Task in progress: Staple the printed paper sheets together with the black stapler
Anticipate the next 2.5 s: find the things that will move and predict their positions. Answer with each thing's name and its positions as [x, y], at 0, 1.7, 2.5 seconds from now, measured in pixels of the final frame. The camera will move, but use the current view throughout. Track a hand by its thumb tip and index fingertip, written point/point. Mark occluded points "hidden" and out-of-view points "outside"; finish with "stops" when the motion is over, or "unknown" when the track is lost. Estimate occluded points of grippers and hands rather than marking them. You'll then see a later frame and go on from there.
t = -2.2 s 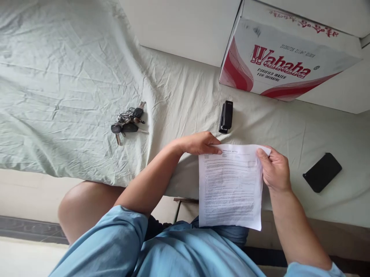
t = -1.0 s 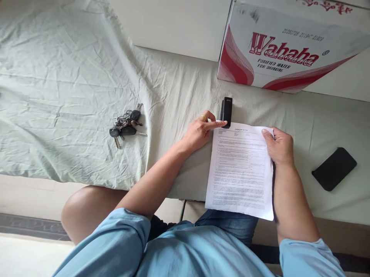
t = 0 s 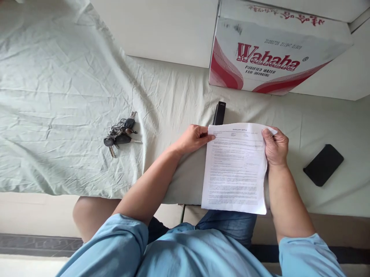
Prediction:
stack of printed paper sheets: [236, 168] [239, 152] [235, 158]
left hand: [221, 140]/[202, 142] [210, 118]/[205, 129] [217, 132]/[210, 131]
right hand: [263, 130]/[261, 132] [276, 125]/[278, 127] [263, 129]/[264, 130]

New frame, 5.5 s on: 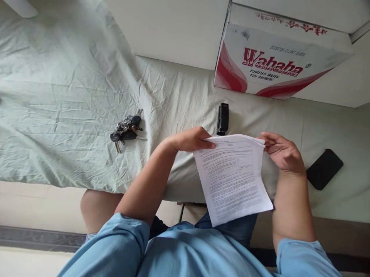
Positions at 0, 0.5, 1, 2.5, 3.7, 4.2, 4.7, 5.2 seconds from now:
stack of printed paper sheets: [233, 178] [239, 181] [241, 177] [245, 177] [238, 170] [238, 171] [246, 203] [241, 174]
left hand: [216, 148]/[202, 151] [208, 136]/[210, 138] [207, 126]/[217, 119] [204, 134]/[227, 129] [216, 120]/[220, 119] [218, 129]/[221, 114] [216, 122]/[215, 125] [221, 137]/[209, 137]
right hand: [298, 149]/[268, 134] [246, 142]/[249, 146] [252, 139]/[253, 144] [253, 138]/[255, 142] [256, 133]/[259, 141] [255, 130]/[261, 140] [268, 148]/[270, 153] [269, 143]/[272, 146]

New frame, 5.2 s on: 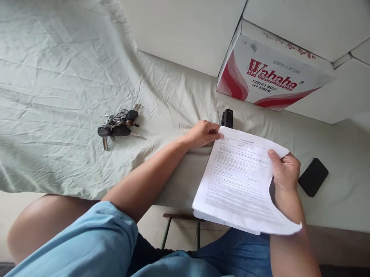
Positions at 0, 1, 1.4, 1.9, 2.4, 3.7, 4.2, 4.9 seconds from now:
stack of printed paper sheets: [242, 178] [246, 168] [244, 169] [246, 167] [240, 169] [277, 131] [271, 131] [241, 181]
left hand: [224, 139]/[211, 139] [225, 127]/[207, 130] [229, 128]/[210, 132] [225, 131]/[216, 136] [228, 138]/[211, 140] [222, 136]/[215, 133] [223, 126]/[217, 133] [221, 157]/[211, 158]
right hand: [269, 148]/[270, 151] [274, 148]/[280, 148] [270, 148]/[276, 148] [276, 145]/[282, 148] [266, 144]/[271, 145] [281, 159]/[295, 144] [272, 156]/[280, 140] [260, 163]/[254, 154]

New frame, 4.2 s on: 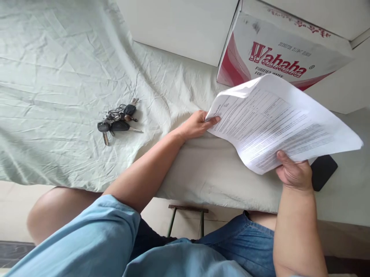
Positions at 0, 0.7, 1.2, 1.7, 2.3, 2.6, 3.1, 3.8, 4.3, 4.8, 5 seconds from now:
stack of printed paper sheets: [275, 123] [241, 176] [243, 177] [245, 173] [247, 171] [243, 178] [251, 172] [251, 160] [250, 155] [251, 159] [252, 159]
black stapler: [227, 108] [227, 108] [227, 108] [227, 108] [228, 116] [229, 115] [228, 104] stops
left hand: [223, 119]/[217, 127] [220, 152]/[210, 152] [218, 134]/[222, 129] [214, 126]/[222, 116] [218, 129]/[230, 127] [214, 128]/[231, 123] [212, 151]/[217, 143] [239, 134]/[231, 132] [225, 112]/[226, 128] [232, 120]/[230, 131] [235, 124]/[230, 132]
right hand: [274, 150]/[284, 134] [261, 157]/[256, 149] [257, 154]/[257, 160] [259, 150]/[262, 155] [263, 147]/[261, 150] [262, 154]/[260, 153] [276, 153]/[271, 149] [275, 142]/[273, 138] [279, 139]/[280, 143] [280, 141]/[282, 142] [285, 138]/[288, 143]

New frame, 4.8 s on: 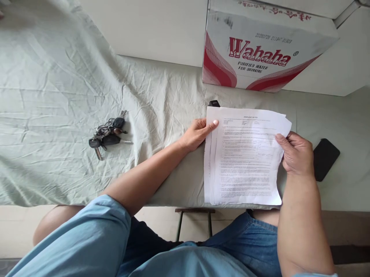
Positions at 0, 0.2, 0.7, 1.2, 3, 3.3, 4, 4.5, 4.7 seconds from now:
stack of printed paper sheets: [245, 156] [246, 157] [245, 156] [244, 111] [264, 120] [263, 118] [236, 175] [243, 176] [244, 174]
left hand: [218, 120]/[221, 130] [222, 124]/[221, 131] [218, 118]/[221, 130] [203, 105]/[208, 106] [210, 125]/[208, 120] [212, 124]/[210, 119] [215, 151]/[202, 150] [213, 144]/[216, 137] [211, 138]/[214, 132]
right hand: [273, 134]/[276, 135] [278, 131]/[283, 136] [276, 132]/[281, 135] [285, 140]/[278, 135] unknown

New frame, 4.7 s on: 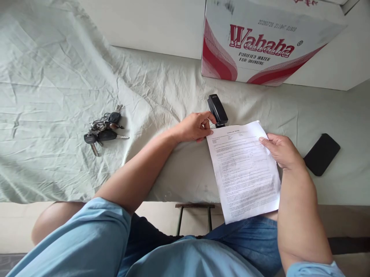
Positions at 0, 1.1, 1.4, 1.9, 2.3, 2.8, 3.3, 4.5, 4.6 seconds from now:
stack of printed paper sheets: [245, 169] [247, 166] [247, 166] [248, 165] [248, 165] [247, 172] [239, 154] [232, 149] [232, 149]
black stapler: [217, 110] [221, 110] [220, 110] [220, 113] [219, 114] [219, 113] [217, 99] stops
left hand: [211, 134]/[214, 127] [215, 126]/[226, 114] [218, 128]/[223, 114] [214, 123]/[223, 117] [220, 127]/[223, 120] [218, 123]/[224, 120] [218, 122]/[209, 132] [214, 116]/[209, 123] [210, 110]/[208, 125]
right hand: [254, 140]/[263, 145] [259, 136]/[267, 143] [257, 137]/[265, 143] [260, 137]/[267, 142] [260, 138]/[266, 143] [262, 145]/[262, 148] [263, 132]/[264, 132] [267, 129]/[274, 133] [268, 128]/[274, 133]

